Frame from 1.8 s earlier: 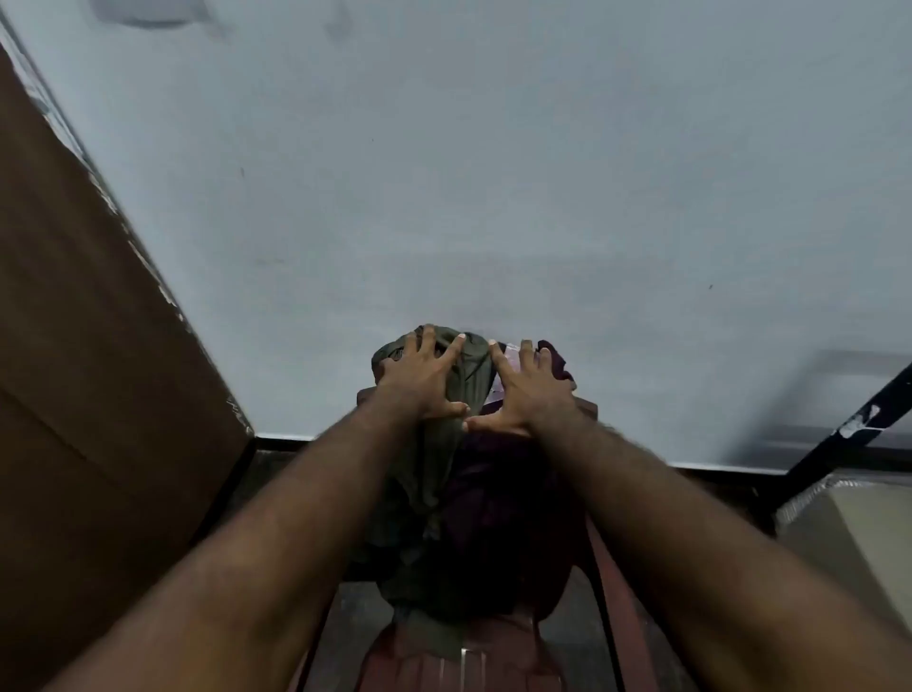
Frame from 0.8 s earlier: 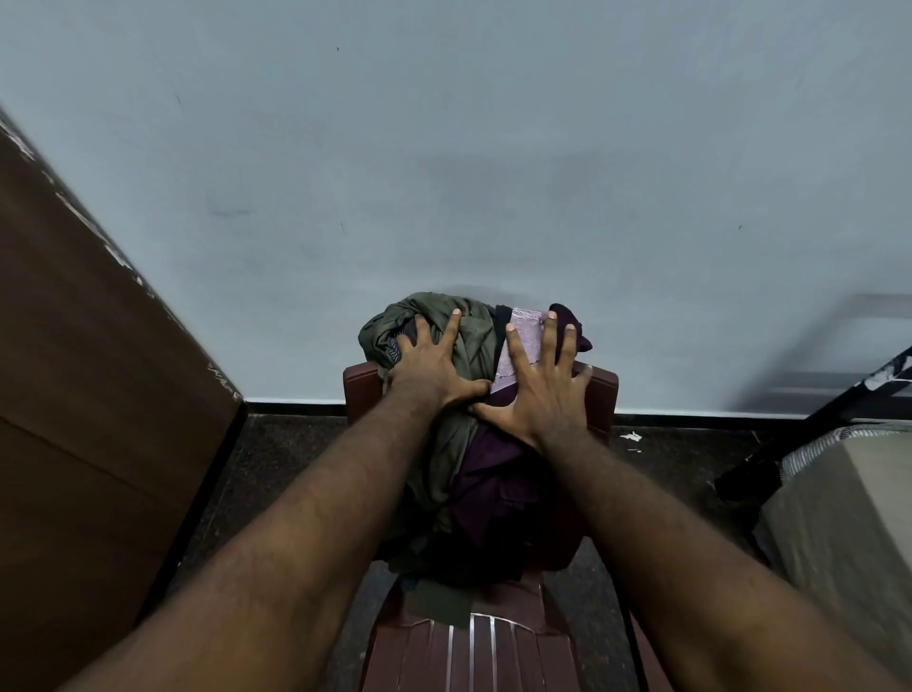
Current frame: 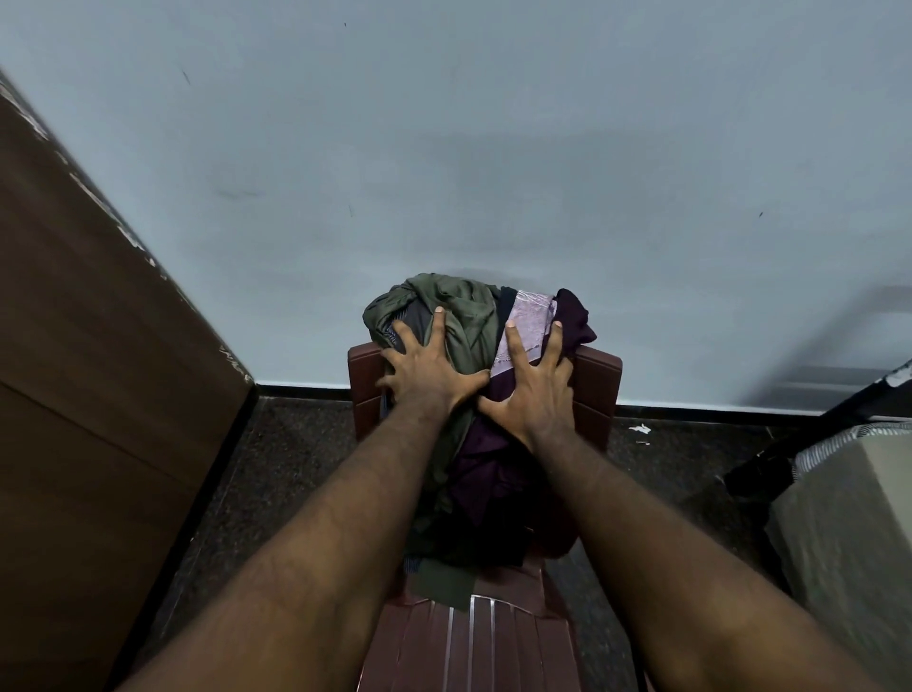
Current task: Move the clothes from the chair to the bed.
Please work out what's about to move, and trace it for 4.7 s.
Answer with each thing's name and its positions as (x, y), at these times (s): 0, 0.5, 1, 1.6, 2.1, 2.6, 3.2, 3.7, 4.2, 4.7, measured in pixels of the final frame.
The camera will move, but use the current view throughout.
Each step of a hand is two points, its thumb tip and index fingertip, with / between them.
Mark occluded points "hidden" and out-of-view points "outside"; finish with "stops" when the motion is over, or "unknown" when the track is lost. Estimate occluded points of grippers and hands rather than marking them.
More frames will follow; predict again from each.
pile of clothes: (477, 421) (476, 417) (482, 399) (709, 526) hidden hidden hidden hidden hidden hidden
green T-shirt: (449, 364) (447, 368) (449, 342) (645, 422) hidden hidden hidden hidden hidden hidden
left hand: (494, 374)/(439, 309) (473, 378)/(450, 322) (480, 339)/(463, 289) (743, 429)/(705, 310) unknown
right hand: (474, 395)/(511, 322) (482, 396)/(485, 356) (496, 370)/(495, 334) (731, 494)/(747, 419) unknown

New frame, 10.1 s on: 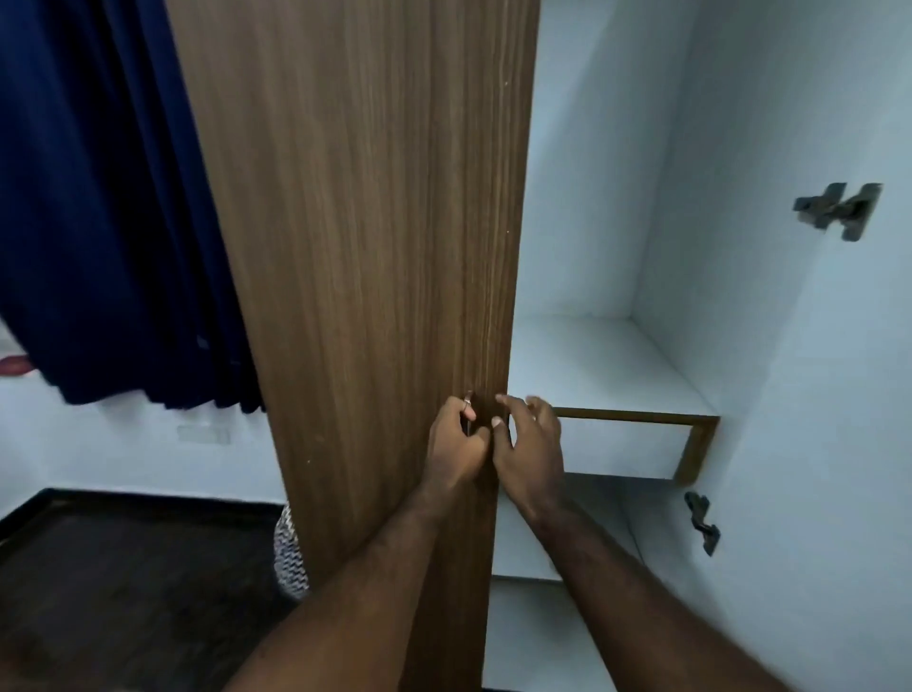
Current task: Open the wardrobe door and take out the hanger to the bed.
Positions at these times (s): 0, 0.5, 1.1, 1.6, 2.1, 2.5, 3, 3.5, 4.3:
left wooden wardrobe door: (370, 314) (287, 400) (141, 376) (120, 364) (60, 367) (60, 367) (60, 367) (60, 367) hidden
bunch of blue and green hangers: (420, 321) (420, 321) (420, 321) (420, 321) (420, 321) (420, 321) (420, 321) (421, 312) (410, 296)
left hand: (483, 431)/(477, 424) (312, 551)/(261, 513) (48, 567)/(50, 470) (70, 523)/(80, 444) (269, 415)/(262, 374) (421, 387)/(415, 352) (427, 379)/(425, 369) (413, 325)/(411, 313) (394, 295)/(395, 294)
right hand: (498, 420)/(499, 395) (336, 536)/(347, 469) outside/(22, 524) (5, 593)/(34, 520) (277, 437)/(271, 398) (426, 386)/(424, 362) (436, 365)/(440, 348) (428, 334)/(439, 329) (428, 334)/(436, 322)

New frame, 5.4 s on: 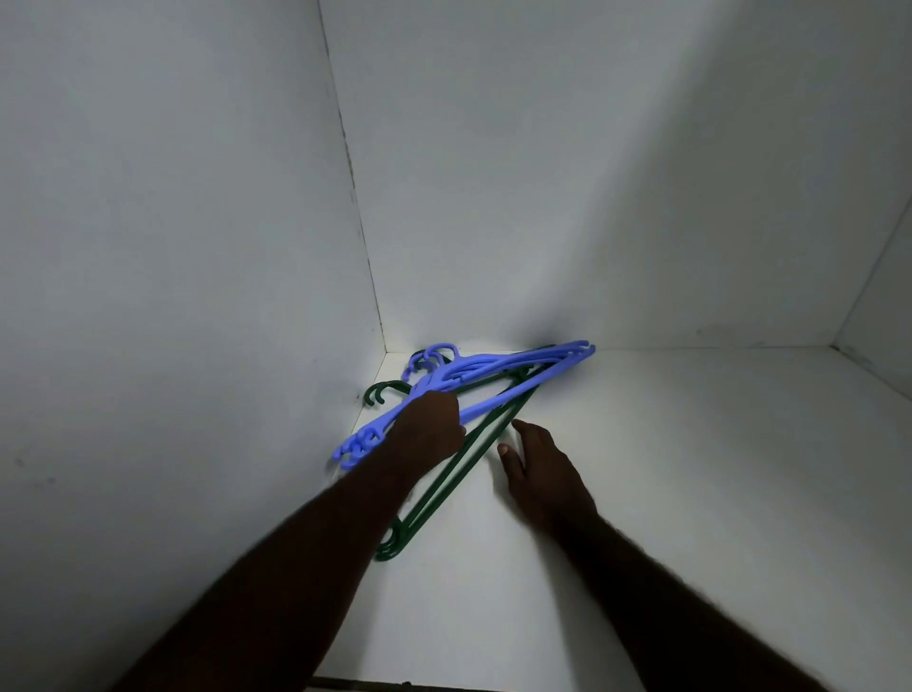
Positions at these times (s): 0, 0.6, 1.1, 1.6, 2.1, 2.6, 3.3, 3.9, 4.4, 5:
bunch of blue and green hangers: (459, 399) (472, 400) (479, 381) (493, 397) (570, 444) outside hidden hidden hidden hidden
left hand: (457, 420)/(447, 409) (486, 440)/(474, 432) (465, 409)/(463, 403) (499, 434)/(480, 423) (615, 469)/(614, 476) outside unknown
right hand: (505, 445)/(514, 422) (505, 447)/(501, 426) (510, 440)/(514, 421) (511, 430)/(515, 427) (612, 453)/(580, 458) outside unknown

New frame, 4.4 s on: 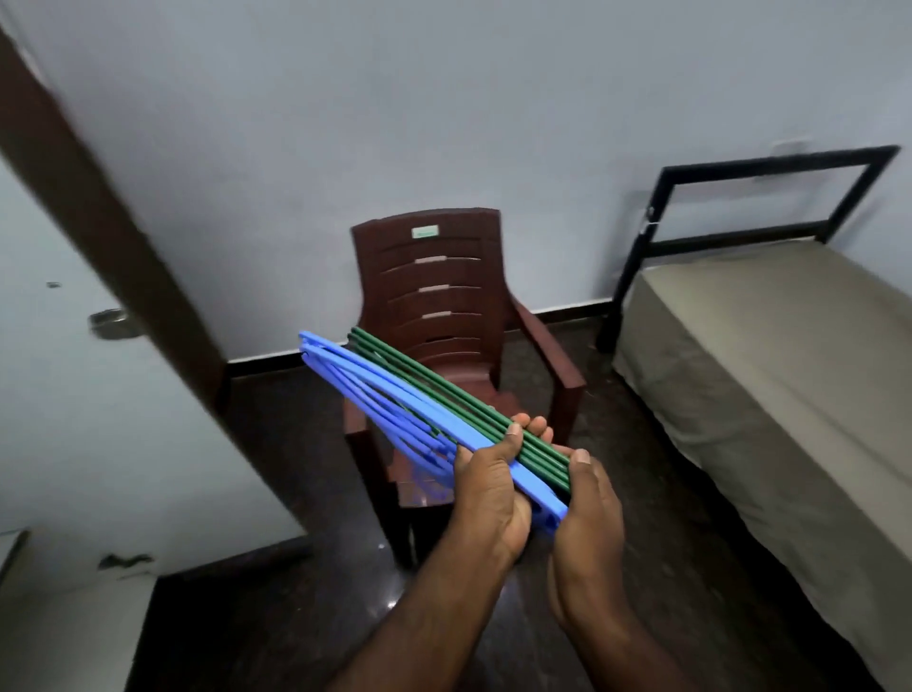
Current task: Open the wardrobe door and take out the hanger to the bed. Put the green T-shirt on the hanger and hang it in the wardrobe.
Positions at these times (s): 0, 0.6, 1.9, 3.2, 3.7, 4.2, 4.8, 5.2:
bunch of blue and green hangers: (435, 417) (707, 342) (894, 337) (778, 324) (765, 321) stops
left hand: (530, 435)/(530, 425) (793, 373)/(805, 367) (841, 324)/(849, 328) (741, 324)/(741, 326) (808, 367)/(809, 356) outside outside outside
right hand: (578, 454)/(543, 449) (849, 400)/(826, 387) (903, 363)/(908, 354) (806, 338)/(801, 337) (873, 389)/(880, 387) outside outside outside

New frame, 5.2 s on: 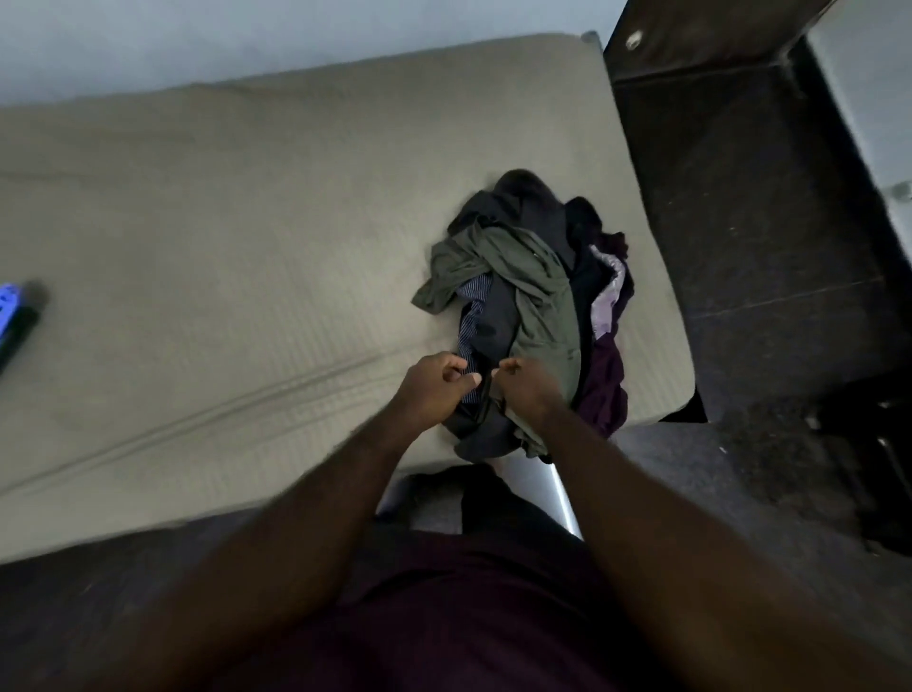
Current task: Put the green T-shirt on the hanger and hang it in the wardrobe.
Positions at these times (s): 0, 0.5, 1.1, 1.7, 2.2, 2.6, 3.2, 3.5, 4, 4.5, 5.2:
green T-shirt: (530, 300) (515, 305) (464, 319) (308, 389) (240, 432) (132, 446) (78, 423) (84, 362) (119, 380) (136, 377) (105, 418)
left hand: (477, 376)/(465, 367) (484, 357)/(477, 358) (429, 296)/(456, 281) (122, 459)/(134, 452) outside outside outside outside outside outside outside
right hand: (497, 376)/(498, 383) (541, 346)/(535, 350) (478, 321)/(482, 331) (246, 368)/(257, 386) outside outside (14, 372)/(40, 377) outside outside outside outside

